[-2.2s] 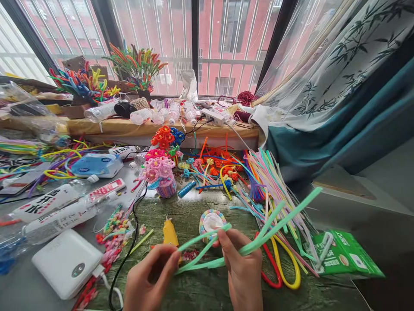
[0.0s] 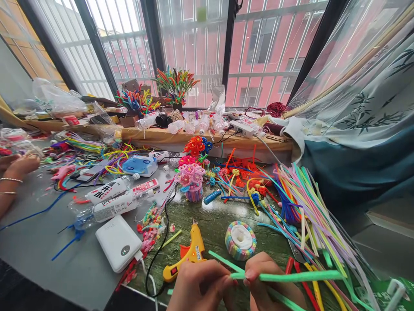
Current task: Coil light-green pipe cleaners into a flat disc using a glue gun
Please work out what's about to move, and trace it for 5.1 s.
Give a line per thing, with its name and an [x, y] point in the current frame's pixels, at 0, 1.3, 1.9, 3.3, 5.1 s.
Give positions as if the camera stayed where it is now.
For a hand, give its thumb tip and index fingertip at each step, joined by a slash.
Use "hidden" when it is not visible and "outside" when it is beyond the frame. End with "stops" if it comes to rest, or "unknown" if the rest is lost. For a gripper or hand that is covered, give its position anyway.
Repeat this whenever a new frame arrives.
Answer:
light-green pipe cleaner: [243, 276] [240, 266] [238, 262] [211, 248] [235, 236]
bunch of light-green pipe cleaners: [281, 298] [297, 294] [321, 294] [302, 269] [271, 299]
left hand: [237, 276]/[237, 300] [223, 271]/[227, 298] [201, 266]/[199, 290] [191, 247]/[195, 247] [254, 233]/[251, 243]
right hand: [249, 270]/[246, 280] [257, 265]/[249, 266] [281, 256]/[275, 253] [256, 250]/[247, 251] [242, 266]/[214, 251]

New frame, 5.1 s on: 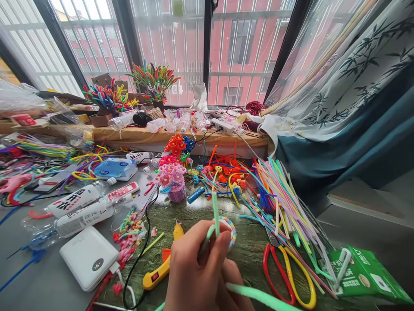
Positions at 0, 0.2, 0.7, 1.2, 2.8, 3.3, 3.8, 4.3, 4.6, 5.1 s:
light-green pipe cleaner: [210, 235] [202, 231] [197, 255] [202, 255] [199, 241] [199, 241] [201, 249] [198, 246] stops
bunch of light-green pipe cleaners: [243, 291] [250, 288] [230, 293] hidden [248, 290] [250, 281] [234, 271] [221, 262] [211, 251] [208, 249]
left hand: [227, 229]/[227, 238] [226, 222]/[219, 244] [213, 209]/[208, 230] [194, 205]/[201, 232] [192, 210]/[198, 216] [195, 213]/[200, 230] [194, 215]/[196, 235] [189, 215]/[192, 230] [189, 216]/[185, 245] [189, 216]/[184, 242]
right hand: [215, 264]/[191, 253] [212, 267]/[186, 268] [199, 274]/[193, 302] unknown

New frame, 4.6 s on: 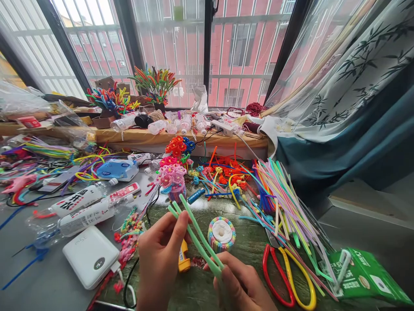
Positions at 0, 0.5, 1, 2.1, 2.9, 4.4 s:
left hand: [189, 216]/[185, 243] [189, 215]/[184, 241] [187, 214]/[183, 241] [185, 215]/[187, 228] [184, 216]/[187, 230] [195, 224]/[191, 234]
right hand: [221, 269]/[203, 283] [214, 267]/[210, 296] [215, 264]/[207, 294] stops

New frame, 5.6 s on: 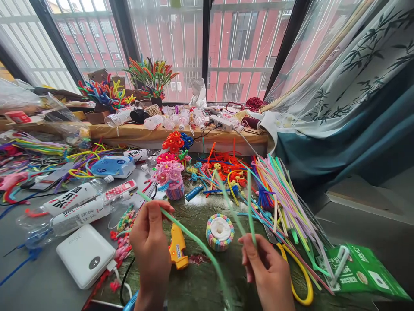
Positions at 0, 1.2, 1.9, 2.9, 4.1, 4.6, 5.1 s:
light-green pipe cleaner: [194, 239] [213, 282] [206, 280] [206, 278] [203, 253] [206, 257] [207, 252]
bunch of light-green pipe cleaners: [250, 232] [239, 246] stops
left hand: [160, 201]/[171, 213] [198, 240]/[203, 245] [193, 248]/[206, 241] [199, 256]/[203, 240] [202, 256]/[207, 244] [195, 253]/[210, 247] [200, 254]/[209, 250]
right hand: [243, 239]/[237, 251] [202, 256]/[199, 272] [206, 246]/[202, 260] [206, 248]/[201, 263] [208, 240]/[203, 255] [208, 249]/[209, 270] [208, 244]/[207, 257]

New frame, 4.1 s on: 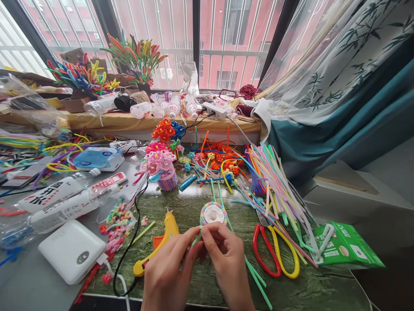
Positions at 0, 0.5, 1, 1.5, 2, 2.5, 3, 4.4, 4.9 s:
left hand: [195, 244]/[200, 232] [187, 243]/[202, 235] [192, 242]/[201, 238] [195, 246]/[199, 243] [200, 247]/[205, 244] [197, 255]/[207, 246] [187, 249]/[197, 243] [191, 237]/[193, 246] [194, 243]/[199, 241]
right hand: [201, 228]/[196, 244] [200, 238]/[202, 257] [201, 232]/[200, 245] [201, 234]/[204, 256] [203, 236]/[205, 258] [203, 234]/[200, 254] [198, 238]/[196, 248] [196, 246]/[196, 257] [196, 236]/[194, 245]

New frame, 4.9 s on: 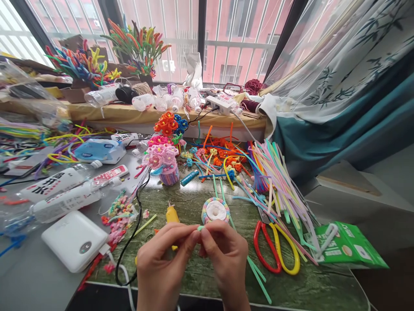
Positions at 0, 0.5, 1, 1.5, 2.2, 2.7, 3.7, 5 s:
light-green pipe cleaner: [200, 229] [198, 234] [199, 234] [196, 228] [196, 245] [199, 234] [194, 240] [192, 236]
left hand: [197, 237]/[202, 236] [192, 235]/[196, 243] [197, 237]/[199, 240] [194, 239]/[197, 237] [196, 246]/[192, 260] [199, 237]/[197, 241] [188, 239]/[191, 251] [186, 234]/[186, 245]
right hand: [199, 231]/[197, 239] [199, 238]/[196, 237] [198, 236]/[198, 243] [194, 235]/[190, 239] [195, 247]/[196, 255] [200, 235]/[199, 243] [199, 243]/[191, 249] [194, 239]/[193, 247]

